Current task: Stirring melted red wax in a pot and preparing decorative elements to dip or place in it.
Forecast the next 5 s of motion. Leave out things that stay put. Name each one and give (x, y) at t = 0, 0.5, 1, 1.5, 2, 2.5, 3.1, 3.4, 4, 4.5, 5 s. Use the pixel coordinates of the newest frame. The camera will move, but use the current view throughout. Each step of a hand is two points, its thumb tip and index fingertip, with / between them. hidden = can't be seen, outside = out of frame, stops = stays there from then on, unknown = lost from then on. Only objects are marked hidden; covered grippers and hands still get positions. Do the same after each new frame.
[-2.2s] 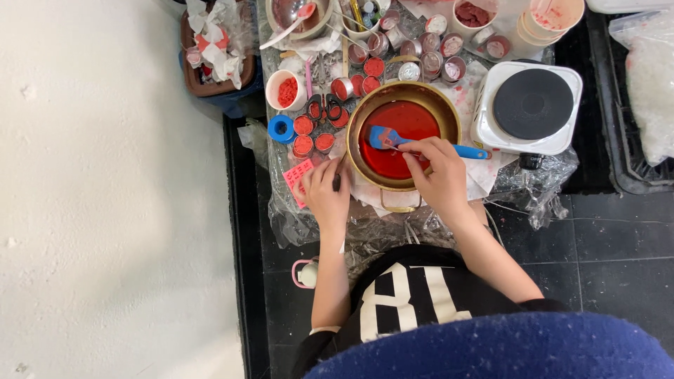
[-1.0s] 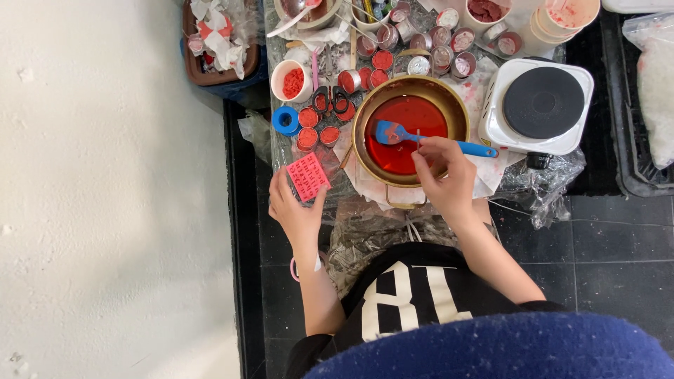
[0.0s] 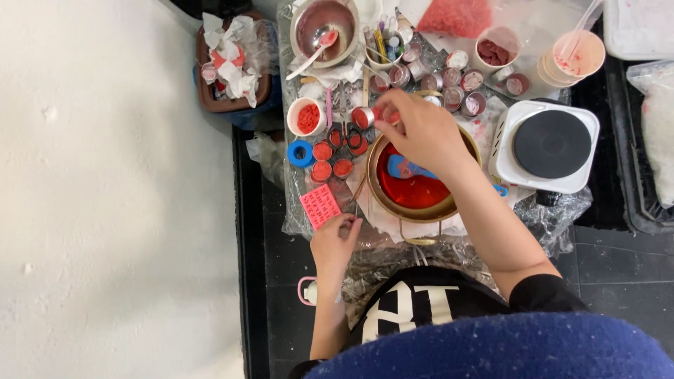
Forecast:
long white plastic spoon: (315, 56) (312, 61) (352, 37) (445, 158) (443, 157) (429, 154) (348, 175) (335, 185) (338, 182) (430, 162) (432, 162)
left hand: (360, 218)/(353, 217) (361, 205)/(352, 200) (369, 202)/(364, 187) (383, 200)/(372, 182) (382, 201)/(377, 196) (368, 224)/(372, 231) (382, 214)/(379, 219) (384, 212)/(380, 218) (385, 213)/(381, 215) stops
right hand: (374, 129)/(379, 110) (306, 95)/(302, 69) (375, 39)/(375, 36) (475, 135)/(471, 135) (469, 126)/(465, 131) (467, 122)/(462, 127) (379, 142)/(377, 145) (363, 162)/(360, 158) (372, 165)/(371, 161) (472, 139)/(466, 141) (478, 137)/(471, 140)

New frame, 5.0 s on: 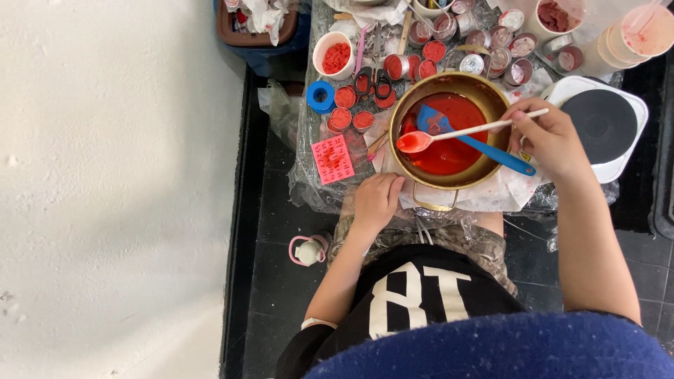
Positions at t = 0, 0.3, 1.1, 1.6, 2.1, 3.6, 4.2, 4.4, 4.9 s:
long white plastic spoon: (469, 131) (477, 117) (375, 136) (360, 130) (367, 133) (478, 144) (430, 133) (393, 141) (362, 147)
left hand: (401, 179)/(398, 182) (402, 178)/(399, 182) (405, 181)/(402, 183) (404, 180)/(402, 182) (403, 180)/(402, 182) (404, 179)/(400, 181) (412, 188)/(398, 189) stops
right hand: (517, 116)/(508, 118) (535, 98)/(524, 105) (405, 122)/(403, 121) (385, 128)/(382, 122) (389, 139)/(389, 133) (522, 133)/(515, 132) (473, 118)/(466, 119) (428, 129)/(424, 127) (390, 139)/(389, 136)

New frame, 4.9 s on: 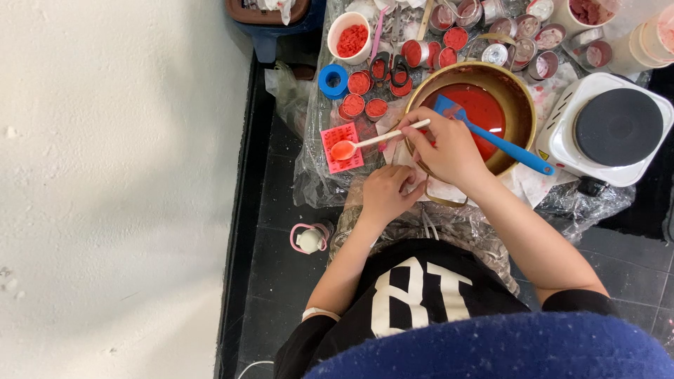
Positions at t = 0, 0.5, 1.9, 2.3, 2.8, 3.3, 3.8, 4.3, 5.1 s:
long white plastic spoon: (377, 139) (376, 142) (399, 127) (395, 126) (389, 129) (452, 132) (496, 140) (482, 131) (368, 132)
right hand: (407, 132)/(405, 129) (403, 137)/(401, 132) (425, 130)/(423, 124) (424, 133)/(422, 127) (416, 136)/(416, 128) (501, 123)/(492, 127) (544, 122)/(532, 133) (544, 113)/(530, 123) (392, 134)/(396, 127)

